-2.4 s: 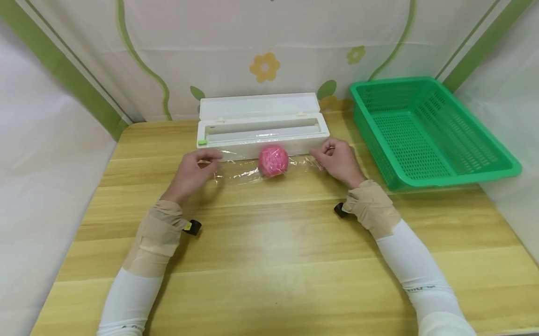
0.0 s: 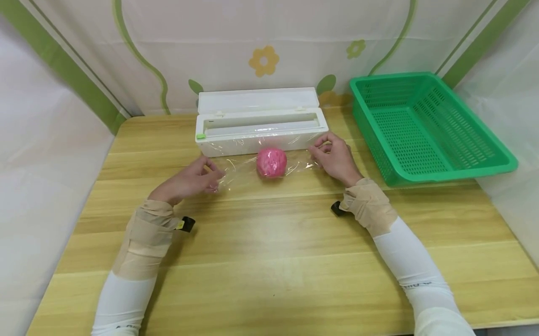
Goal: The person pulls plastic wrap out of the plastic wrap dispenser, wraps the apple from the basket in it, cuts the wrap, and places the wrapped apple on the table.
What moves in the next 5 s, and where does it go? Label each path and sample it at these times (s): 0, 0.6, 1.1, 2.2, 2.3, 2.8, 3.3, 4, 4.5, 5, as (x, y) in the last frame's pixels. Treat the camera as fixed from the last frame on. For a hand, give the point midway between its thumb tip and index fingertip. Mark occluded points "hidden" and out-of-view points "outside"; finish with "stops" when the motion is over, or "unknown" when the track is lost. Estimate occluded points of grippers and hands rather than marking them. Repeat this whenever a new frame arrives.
left hand: (217, 172) (216, 163) (219, 162) (226, 173) (226, 173) (227, 175) (226, 175) (223, 172) (251, 184) (244, 177)
right hand: (314, 146) (314, 147) (315, 149) (312, 160) (311, 161) (305, 164) (311, 162) (321, 157) (299, 175) (310, 162)

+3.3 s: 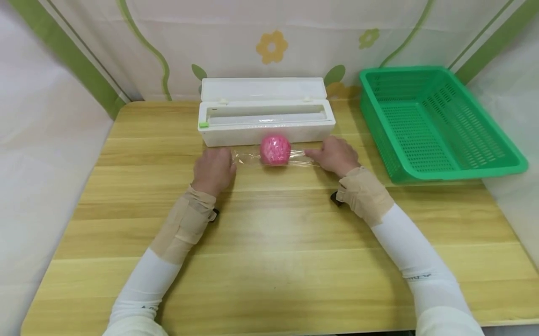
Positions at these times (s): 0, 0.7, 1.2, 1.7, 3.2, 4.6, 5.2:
left hand: (227, 166) (225, 163) (253, 176) (247, 169) (256, 171) (223, 158) (218, 151)
right hand: (315, 156) (325, 151) (302, 168) (314, 155) (304, 165) (325, 151) (324, 147)

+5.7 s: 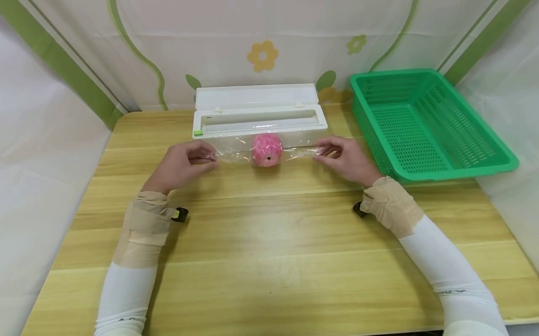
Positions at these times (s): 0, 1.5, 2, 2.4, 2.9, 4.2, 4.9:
pink apple: (267, 149) (275, 162) (262, 155) (257, 157) (256, 160) (267, 163) (267, 161)
clear plastic wrap sheet: (250, 150) (254, 155) (246, 153) (242, 154) (241, 155) (249, 158) (250, 157)
right hand: (316, 153) (294, 171) (269, 159) (258, 161) (256, 161) (287, 145) (308, 168)

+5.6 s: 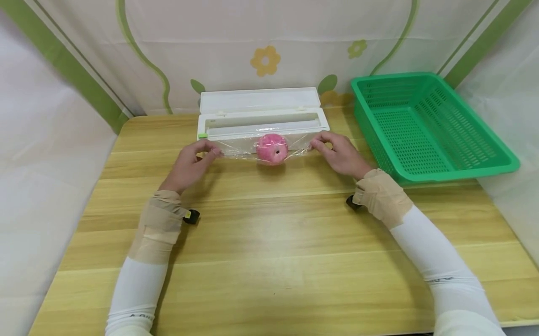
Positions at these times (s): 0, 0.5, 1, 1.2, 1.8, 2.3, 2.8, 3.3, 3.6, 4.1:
left hand: (217, 150) (217, 142) stops
right hand: (313, 144) (313, 137) (314, 134) (315, 133) (317, 133) (310, 137) (309, 133) (313, 130) (313, 131) unknown

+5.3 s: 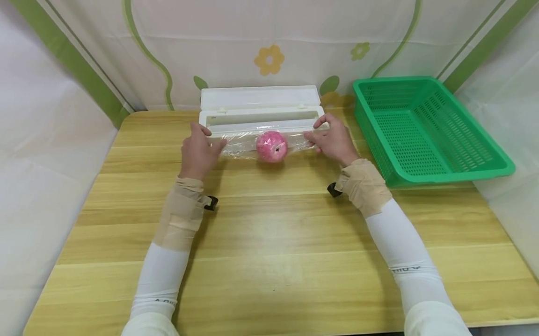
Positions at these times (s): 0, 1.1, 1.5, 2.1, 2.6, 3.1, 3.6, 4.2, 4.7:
pink apple: (271, 147) (269, 148) (269, 148) (268, 147) (272, 145) (270, 143) (270, 133) (269, 126) hidden
clear plastic wrap sheet: (254, 144) (253, 145) (253, 145) (253, 144) (255, 143) (253, 142) (253, 138) (252, 130) hidden
left hand: (215, 136) (219, 151) (221, 150) (219, 148) (215, 146) (214, 141) (210, 137) (210, 131) unknown
right hand: (311, 130) (316, 143) (312, 143) (310, 141) (313, 138) (314, 138) (315, 134) (315, 128) unknown

